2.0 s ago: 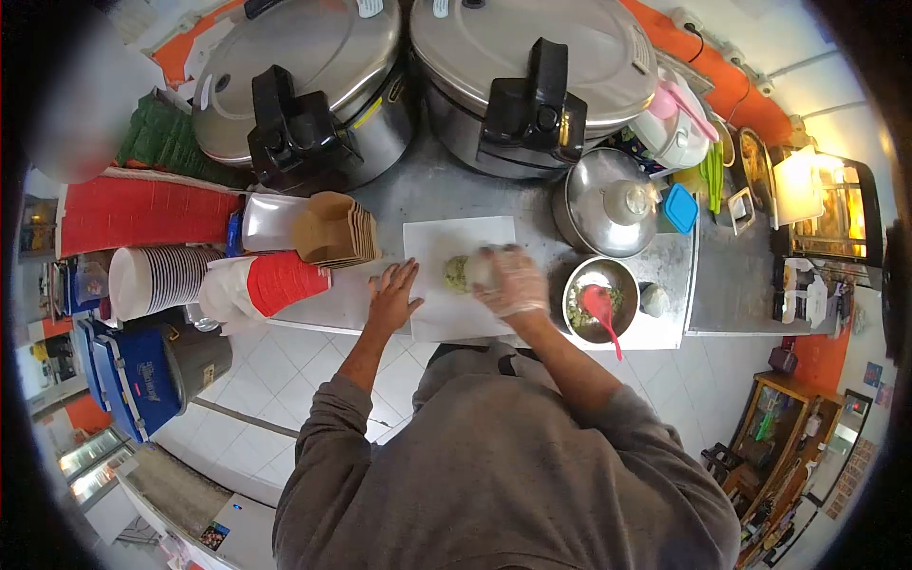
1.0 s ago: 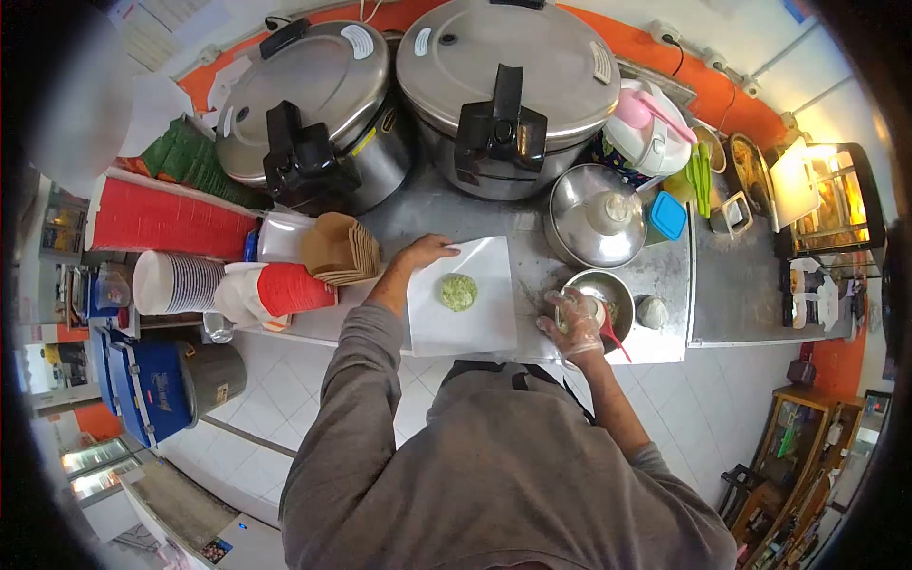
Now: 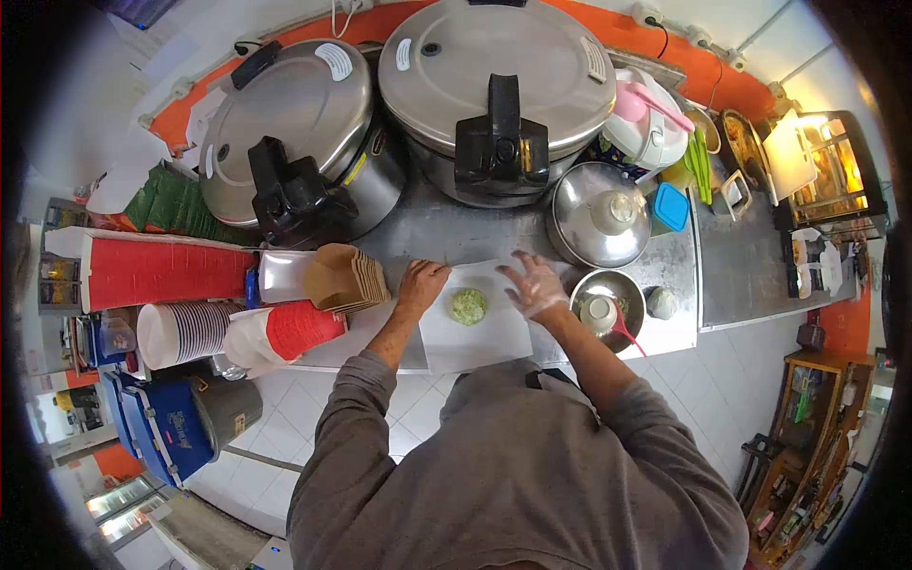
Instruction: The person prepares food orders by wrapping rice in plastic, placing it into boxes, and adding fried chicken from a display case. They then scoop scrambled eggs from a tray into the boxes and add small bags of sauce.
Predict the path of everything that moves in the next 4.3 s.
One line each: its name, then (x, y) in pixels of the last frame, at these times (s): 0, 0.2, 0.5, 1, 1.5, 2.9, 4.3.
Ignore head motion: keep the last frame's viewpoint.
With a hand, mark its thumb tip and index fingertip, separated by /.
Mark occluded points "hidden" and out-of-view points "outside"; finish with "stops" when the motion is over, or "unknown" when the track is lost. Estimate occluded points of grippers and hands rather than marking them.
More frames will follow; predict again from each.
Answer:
green rice portion wrapped in white paper: (467, 306) (469, 306) (468, 304) (471, 313) (473, 311) (486, 313) (475, 308)
left hand: (445, 275)/(447, 270) (449, 276)/(449, 269) (442, 284)/(439, 269) (444, 322)/(458, 310) (457, 345)/(464, 314) (461, 316)/(458, 309) (450, 321)/(445, 315)
right hand: (511, 292)/(506, 270) (487, 278)/(480, 260) (494, 275)/(491, 264) (514, 316)/(513, 308) (513, 302)/(514, 287) (507, 303)/(513, 295) (490, 296)/(490, 289)

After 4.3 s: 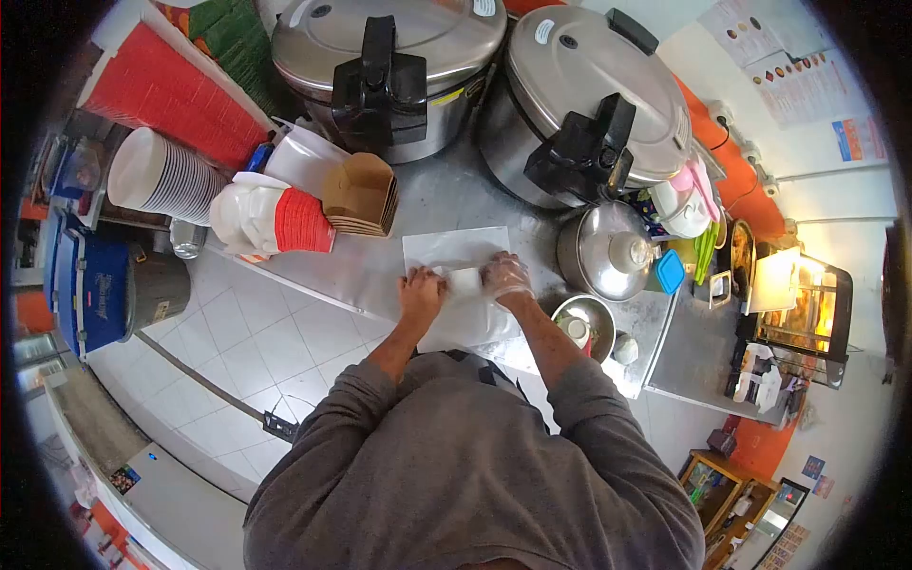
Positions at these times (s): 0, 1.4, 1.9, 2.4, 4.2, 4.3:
green rice portion wrapped in white paper: (465, 282) (481, 267) (518, 261) (592, 302) (652, 344) (655, 344)
small white rice mold cup: (574, 331) (574, 331) (574, 331) (574, 331) (453, 181) (467, 185)
steel bowl with red spoon: (583, 329) (583, 329) (583, 329) (583, 329) (481, 206) (496, 210)
left hand: (441, 284)/(439, 277) (462, 252)/(462, 243) (514, 229)/(504, 212) (599, 315)/(592, 286) (428, 222)/(420, 215) (439, 237)/(432, 234)
right hand: (487, 277)/(488, 271) (501, 271)/(503, 267) (521, 277)/(535, 280) (573, 323)/(586, 329) (662, 344)/(655, 337) (663, 345)/(657, 339)

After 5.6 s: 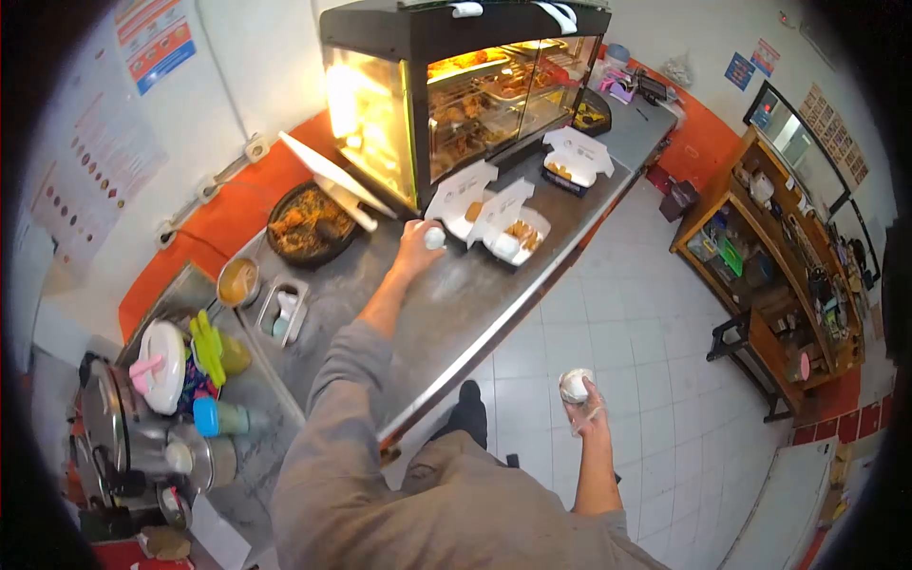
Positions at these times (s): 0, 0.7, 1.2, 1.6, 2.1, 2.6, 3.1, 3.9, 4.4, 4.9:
green rice portion wrapped in white paper: (576, 386) (607, 191) (615, 205) (577, 178) (540, 204) (541, 199) (549, 194) (576, 190) (612, 158) (635, 132)
paper-wrapped rice ball: (435, 237) (449, 231) (457, 228) (457, 228) (457, 228) (457, 228) (457, 228) (456, 227) (520, 234) (604, 190)
takeout box with chicken cutlet: (467, 212) (467, 212) (467, 212) (467, 212) (467, 212) (467, 212) (467, 212) (467, 222) (522, 226) (606, 186)
takeout box with sliced fried chicken: (516, 238) (516, 238) (516, 238) (516, 238) (516, 237) (514, 243) (530, 220) (554, 213) (599, 178) (629, 146)
takeout box with fried chicken strips: (571, 167) (571, 167) (571, 168) (565, 172) (550, 188) (550, 184) (558, 184) (585, 182) (618, 154) (639, 130)
left hand: (439, 254)/(436, 232) (530, 163)/(524, 160) (551, 156)/(544, 160) (545, 169)/(540, 172) (547, 198)/(537, 197) (510, 243)/(508, 254) (515, 223)/(509, 234) (444, 233)/(444, 250) (511, 238)/(512, 252) (598, 190)/(600, 203)
right hand: (587, 379)/(582, 376) (614, 175)/(611, 179) (622, 188)/(619, 192) (585, 161)/(582, 167) (546, 186)/(549, 188) (549, 201)/(550, 205) (547, 196)/(550, 199) (577, 192)/(578, 193) (621, 161)/(622, 163) (639, 133)/(639, 134)

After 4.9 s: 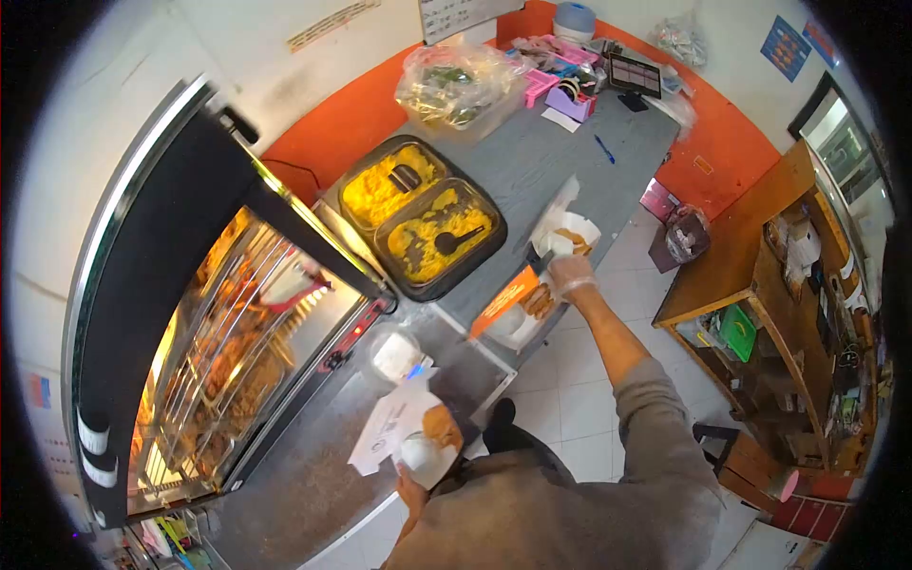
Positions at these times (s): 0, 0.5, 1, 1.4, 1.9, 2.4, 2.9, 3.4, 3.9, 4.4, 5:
green rice portion wrapped in white paper: (557, 245) (570, 190) stops
paper-wrapped rice ball: (419, 453) (492, 307) (492, 293) stops
takeout box with chicken cutlet: (429, 440) (502, 292) (509, 282) stops
takeout box with sliced fried chicken: (522, 311) (546, 235) stops
takeout box with fried chicken strips: (567, 239) (578, 185) stops
white order receipt: (99, 516) (99, 516) (99, 516) (99, 516) (101, 515) (258, 468) (507, 187) (523, 78) (489, 90) (493, 131) (519, 179)
left hand: (401, 463)/(415, 466) (488, 315)/(481, 320) (253, 408)/(236, 429) (180, 477)/(178, 475) (94, 513)/(95, 516) (261, 463)/(261, 462) (530, 204)/(482, 168) (553, 93)/(506, 63) (517, 94)/(475, 81) (517, 127)/(477, 123) (544, 167)/(503, 173)
right hand: (551, 274)/(555, 271) (568, 209)/(568, 205) (559, 336)/(564, 327) (488, 331)/(495, 322) (495, 370)/(498, 356) (663, 337)/(665, 328) (651, 225)/(650, 217) (622, 133)/(621, 144) (455, 71)/(448, 66) (446, 51)/(444, 53) (447, 60)/(444, 59)

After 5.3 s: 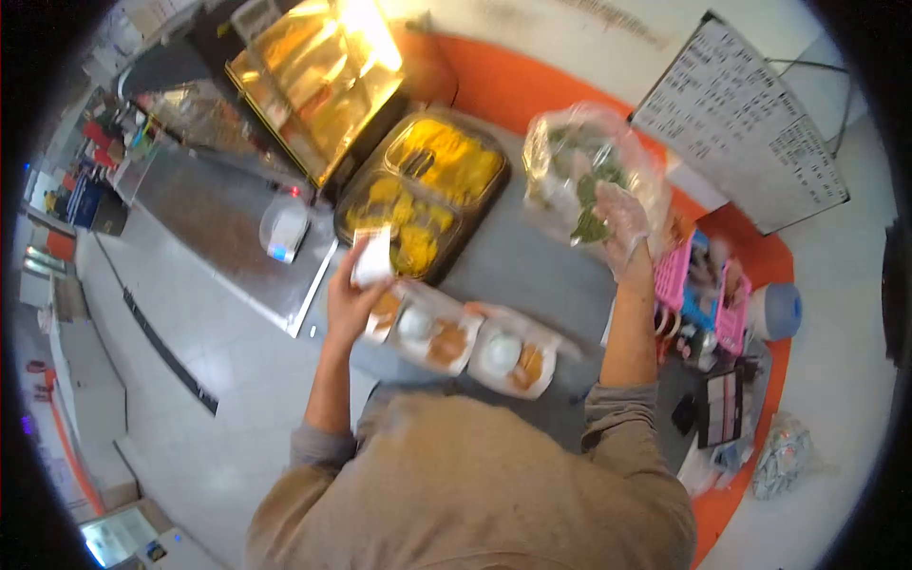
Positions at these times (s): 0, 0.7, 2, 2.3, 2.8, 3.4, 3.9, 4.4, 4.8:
white order receipt: (372, 255) (309, 273) (280, 251) (310, 246) (539, 289) (564, 281) (550, 279) (457, 291) (351, 303)
small packet of greens: (589, 225) (419, 320) stops
small packet of greens: (589, 192) (486, 369) stops
small packet of greens: (606, 175) hidden (344, 296) (352, 296) stops
small bags of brown sauce: hidden hidden hidden hidden (732, 284) (732, 284) (736, 269) (540, 376) (515, 366)
left hand: (390, 281)/(366, 240) (302, 283)/(297, 264) (276, 280)/(261, 232) (307, 279)/(296, 226) (554, 330)/(560, 270) (587, 312)/(588, 263) (577, 308)/(573, 259) (483, 326)/(466, 275) (368, 334)/(343, 288)
right hand: (593, 199)/(588, 195) (501, 343)/(514, 343) (344, 296)/(347, 290) (344, 300)/(350, 290) (724, 323)/(732, 318) (717, 280)/(724, 271) (746, 270)/(743, 268) (567, 365)/(569, 363) (508, 344)/(509, 347)

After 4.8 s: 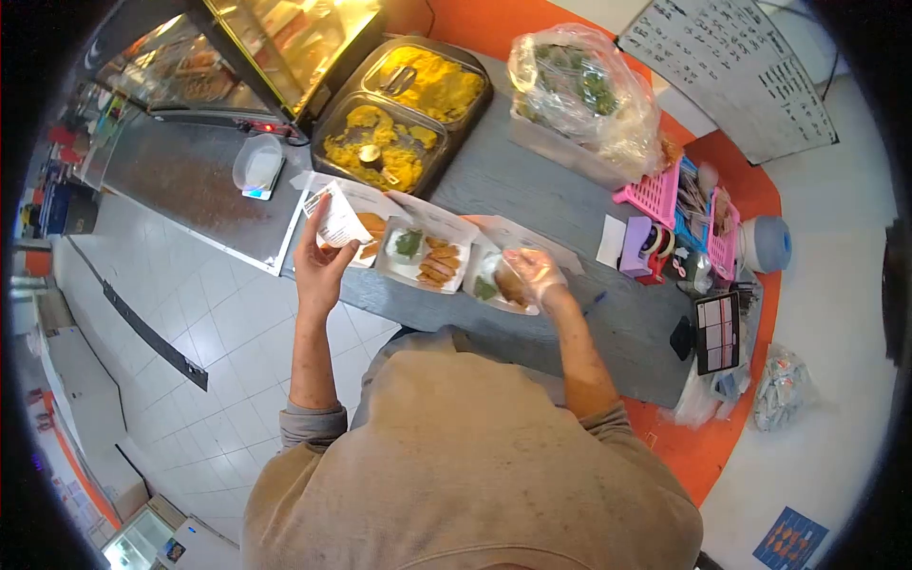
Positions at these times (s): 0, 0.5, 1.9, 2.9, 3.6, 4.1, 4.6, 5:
white order receipt: (336, 217) (251, 253) (294, 148) (259, 136) (253, 159) (261, 173) (264, 185) (271, 183)
tinted egg tray lid: (402, 115) (402, 115) (392, 97) outside stops
black serving scoop: (372, 157) (372, 157) (372, 157) (365, 141) (428, 86) (445, 157) (446, 222) (465, 67)
portion of scrambled egg: hidden hidden hidden hidden hidden (449, 156) (428, 229) (428, 229)
left hand: (358, 243)/(328, 195) (270, 266)/(244, 237) (291, 125)/(305, 132) (266, 141)/(257, 126) (260, 161)/(252, 151) (265, 177)/(260, 164) (268, 188)/(263, 175) (272, 187)/(266, 176)
right hand: (505, 255)/(506, 260) (395, 222)/(393, 236) (452, 117)/(430, 136) (370, 147)/(373, 135) (425, 92)/(436, 87) (431, 155)/(440, 168) (442, 236)/(461, 204) (470, 83)/(480, 64)

